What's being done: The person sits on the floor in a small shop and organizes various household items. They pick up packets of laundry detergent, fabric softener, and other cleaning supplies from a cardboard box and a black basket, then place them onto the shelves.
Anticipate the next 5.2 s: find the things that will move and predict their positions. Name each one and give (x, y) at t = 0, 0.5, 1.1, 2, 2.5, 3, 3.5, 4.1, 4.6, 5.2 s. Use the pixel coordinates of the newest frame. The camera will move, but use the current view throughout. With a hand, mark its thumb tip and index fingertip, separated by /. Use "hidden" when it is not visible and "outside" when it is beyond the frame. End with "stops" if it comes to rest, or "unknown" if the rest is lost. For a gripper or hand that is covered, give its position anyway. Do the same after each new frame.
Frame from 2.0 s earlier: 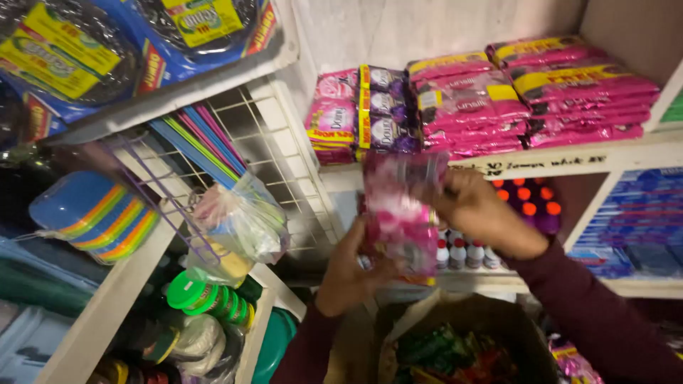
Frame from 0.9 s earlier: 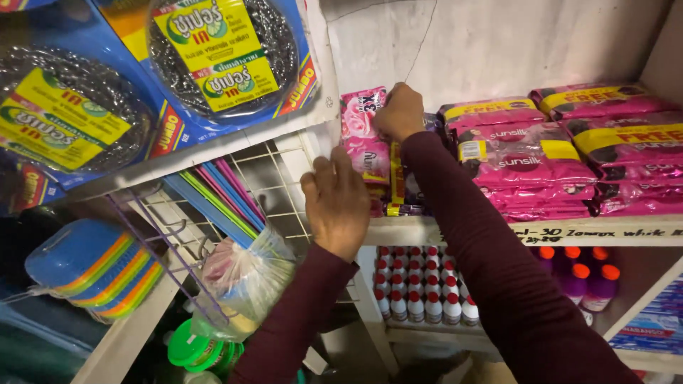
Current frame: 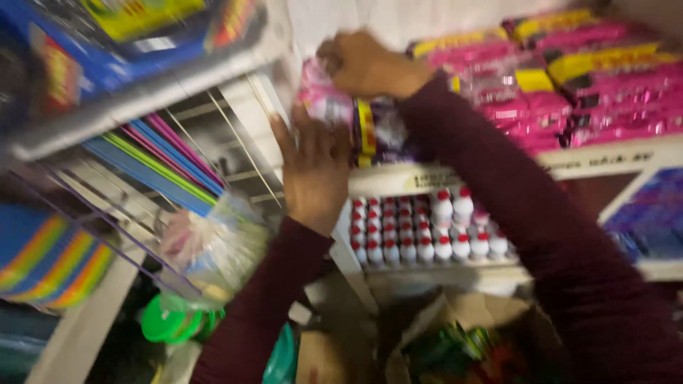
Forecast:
pink Downy sachet pack: (324, 96) hidden hidden (309, 99) (309, 99) (309, 99) (309, 99) hidden hidden hidden
purple Downy sachet: hidden hidden hidden (454, 363) (460, 267) (366, 114) (380, 87) hidden hidden hidden
torn cardboard box of sachets: (470, 347) (470, 347) (508, 380) (495, 366) (495, 366) (495, 366) (495, 366) (495, 366) (495, 366) (498, 379)
left hand: (339, 152)/(334, 123) (411, 266)/(423, 236) outside (454, 361)/(450, 357) (443, 282)/(438, 267) (340, 134)/(341, 121) (353, 84)/(339, 66) (413, 167)/(408, 163) (446, 369)/(435, 364) (438, 355)/(431, 346)
right hand: (330, 73)/(319, 60) (535, 325)/(507, 302) outside/(526, 357) outside/(505, 352) (482, 279)/(488, 292) (455, 247)/(443, 230) (426, 258)/(414, 228) (469, 288)/(454, 272) outside/(447, 365) outside/(459, 382)

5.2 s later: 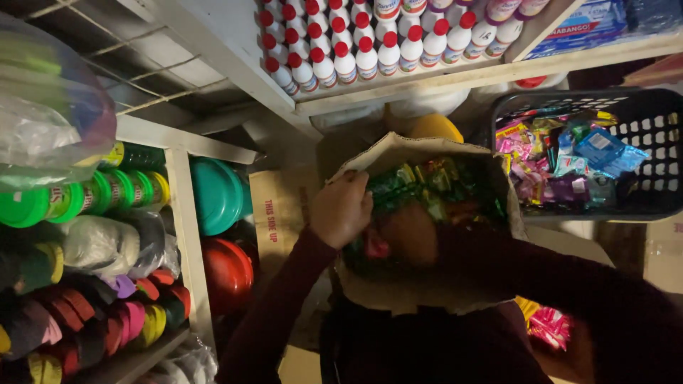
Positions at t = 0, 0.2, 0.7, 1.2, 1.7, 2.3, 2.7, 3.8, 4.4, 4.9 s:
purple Downy sachet: hidden hidden hidden hidden hidden hidden hidden hidden (413, 141) (419, 118)
torn cardboard box of sachets: (422, 224) (429, 220) (440, 220) (443, 232) (448, 228) (446, 226) (445, 236) (438, 230) stops
left hand: (370, 195)/(363, 187) (369, 196)/(367, 184) (410, 199)/(411, 189) (399, 273)/(413, 251) (393, 304)/(416, 266) (394, 226)/(390, 224) (389, 231)/(388, 214) (373, 195)/(383, 183) (370, 129)/(372, 109) (380, 120)/(377, 69)
right hand: (394, 223)/(395, 212) (434, 259)/(432, 246) (451, 288)/(439, 268) (456, 297)/(445, 277) (465, 300)/(427, 266) (456, 303)/(417, 265) (453, 307)/(419, 271) (446, 295)/(416, 232) (456, 160)/(458, 138) (474, 139)/(474, 124)

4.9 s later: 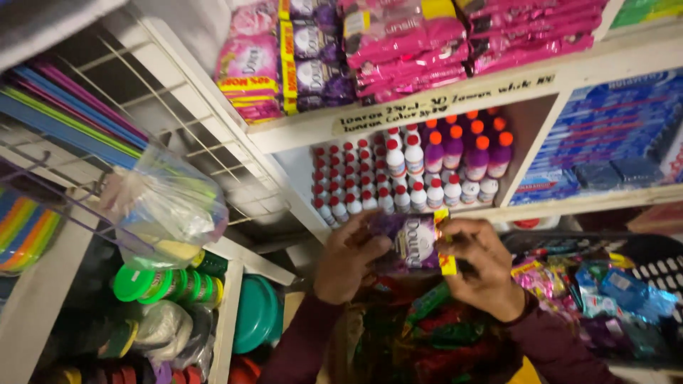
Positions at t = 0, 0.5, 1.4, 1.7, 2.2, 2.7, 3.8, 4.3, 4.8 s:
purple Downy sachet: (412, 242) (389, 246) (293, 67) (312, 46) (325, 63) hidden hidden hidden hidden
torn cardboard box of sachets: (427, 333) (427, 333) (427, 333) (427, 333) (427, 333) (442, 335) (445, 344) (441, 350) (447, 356)
left hand: (387, 242)/(387, 215) (376, 229)/(379, 215) (267, 54)/(271, 67) (296, 53)/(284, 47) (297, 75)/(286, 66) (459, 326)/(461, 311) (452, 327)/(449, 326) (426, 367)/(431, 358) (484, 333)/(476, 314)
right hand: (445, 256)/(440, 245) (410, 225)/(401, 218) (358, 194)/(347, 173) (360, 216)/(349, 195) (445, 231)/(427, 211) (465, 269)/(452, 264) (499, 280)/(489, 270) (467, 355)/(449, 323) outside

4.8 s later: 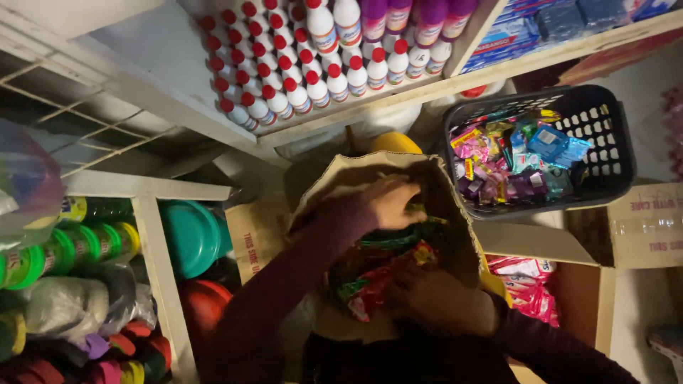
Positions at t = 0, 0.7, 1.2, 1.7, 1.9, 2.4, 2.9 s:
torn cardboard box of sachets: (384, 245) (382, 259) (390, 254) (384, 237) (387, 228) (374, 227) (376, 228)
bunch of green sachets: (411, 219) (393, 219) (348, 210) (363, 192) stops
left hand: (419, 216)/(412, 197) (381, 242)/(375, 220) (346, 232)/(330, 197) (369, 242)/(367, 181) (347, 268)/(355, 240) (393, 235)/(407, 216) (357, 217)/(379, 182)
right hand: (399, 311)/(392, 291) (403, 313)/(406, 297) (406, 306)/(401, 290) (404, 293)/(392, 261) (414, 297)/(410, 279) (417, 327)/(419, 312) (416, 322)/(426, 309)

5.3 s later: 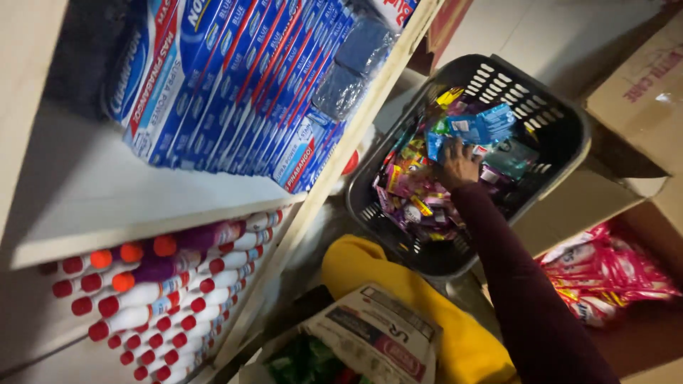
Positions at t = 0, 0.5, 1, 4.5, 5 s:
teal sachet strip: (475, 155) (444, 162) (361, 347) hidden hidden
teal and red Colgate sachets: (510, 160) (510, 160) (510, 160) (451, 155) (361, 378)
right hand: (432, 167)/(447, 141) (449, 161)/(453, 172) (372, 351)/(351, 288) (453, 161)/(468, 149) (401, 376)/(392, 355)

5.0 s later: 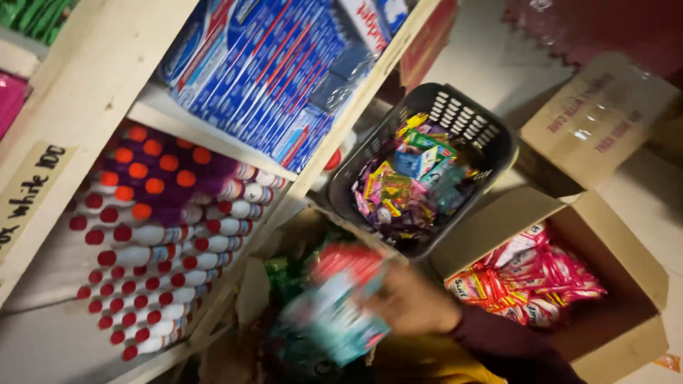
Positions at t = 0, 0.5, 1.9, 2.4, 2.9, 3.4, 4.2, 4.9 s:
torn cardboard box of sachets: hidden (299, 329) (301, 294) (334, 283) (417, 242) (597, 142) (626, 109) (626, 109)
teal and red Colgate sachets: (333, 304) (614, 109) stops
blue Downy sachet: hidden (214, 349) hidden hidden (358, 199) (597, 44) (376, 215) (380, 220)
black plastic basket: (422, 171) (422, 171) (422, 171) (422, 171) (422, 171) (422, 171) (422, 171) (441, 149)
right hand: (363, 297)/(357, 282) (375, 292)/(362, 273) (422, 307)/(420, 299) (424, 346)/(426, 307) (492, 290)/(494, 277) (646, 185)/(628, 179) (567, 166)/(558, 167) (506, 164)/(511, 152)

